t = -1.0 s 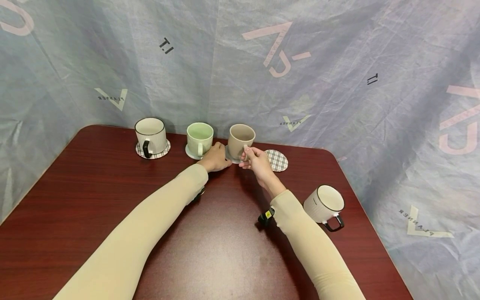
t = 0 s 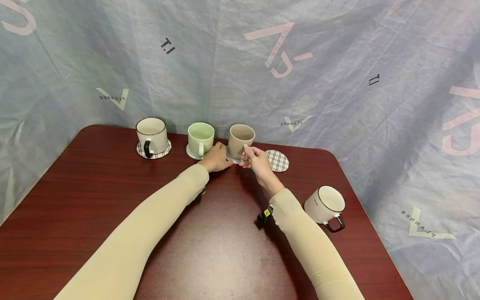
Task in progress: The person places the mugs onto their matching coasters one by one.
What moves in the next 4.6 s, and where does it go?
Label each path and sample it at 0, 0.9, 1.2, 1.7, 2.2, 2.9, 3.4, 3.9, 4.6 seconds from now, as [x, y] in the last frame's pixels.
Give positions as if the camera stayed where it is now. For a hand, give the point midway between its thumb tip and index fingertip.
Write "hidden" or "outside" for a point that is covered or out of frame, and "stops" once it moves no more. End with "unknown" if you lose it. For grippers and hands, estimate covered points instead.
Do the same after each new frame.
left hand: [228, 154] [228, 154] [228, 154] [228, 154] [228, 153] [228, 155] [228, 157] [230, 159] [239, 167]
right hand: [244, 150] [242, 151] [242, 151] [243, 151] [251, 152] [259, 156] [270, 159] [285, 164] [305, 171]

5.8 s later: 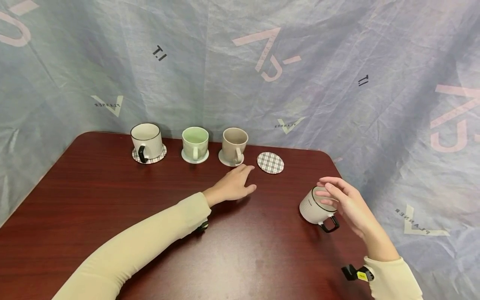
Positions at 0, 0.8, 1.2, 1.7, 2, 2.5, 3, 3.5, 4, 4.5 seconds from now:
right hand: [324, 184] [339, 192] [342, 194] [346, 198] [348, 201] [346, 205] [346, 206] [345, 208] [340, 212] [334, 218]

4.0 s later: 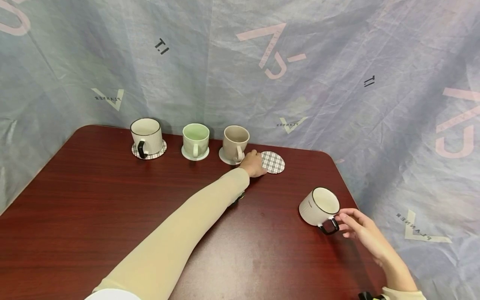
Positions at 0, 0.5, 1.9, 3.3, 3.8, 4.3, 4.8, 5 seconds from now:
white mug with black handle and lettering: [319, 207] [319, 207] [319, 206] [318, 195] [312, 186] [305, 178] [301, 173] [299, 170]
right hand: [341, 214] [335, 221] [331, 227] [331, 214] [325, 204] [318, 195] [312, 188] [310, 185]

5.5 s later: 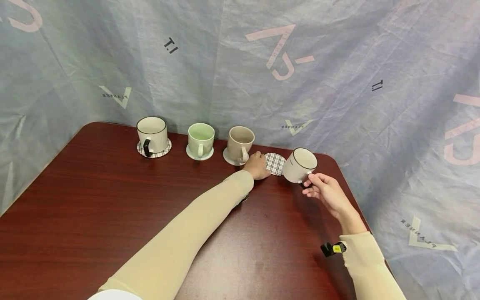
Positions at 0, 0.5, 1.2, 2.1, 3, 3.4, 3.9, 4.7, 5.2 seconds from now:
white mug with black handle and lettering: [299, 166] [295, 161] [287, 156] [282, 154] stops
right hand: [309, 179] [303, 174] [294, 167] [289, 164] [288, 165] [288, 165] [291, 164] [296, 165] [299, 166]

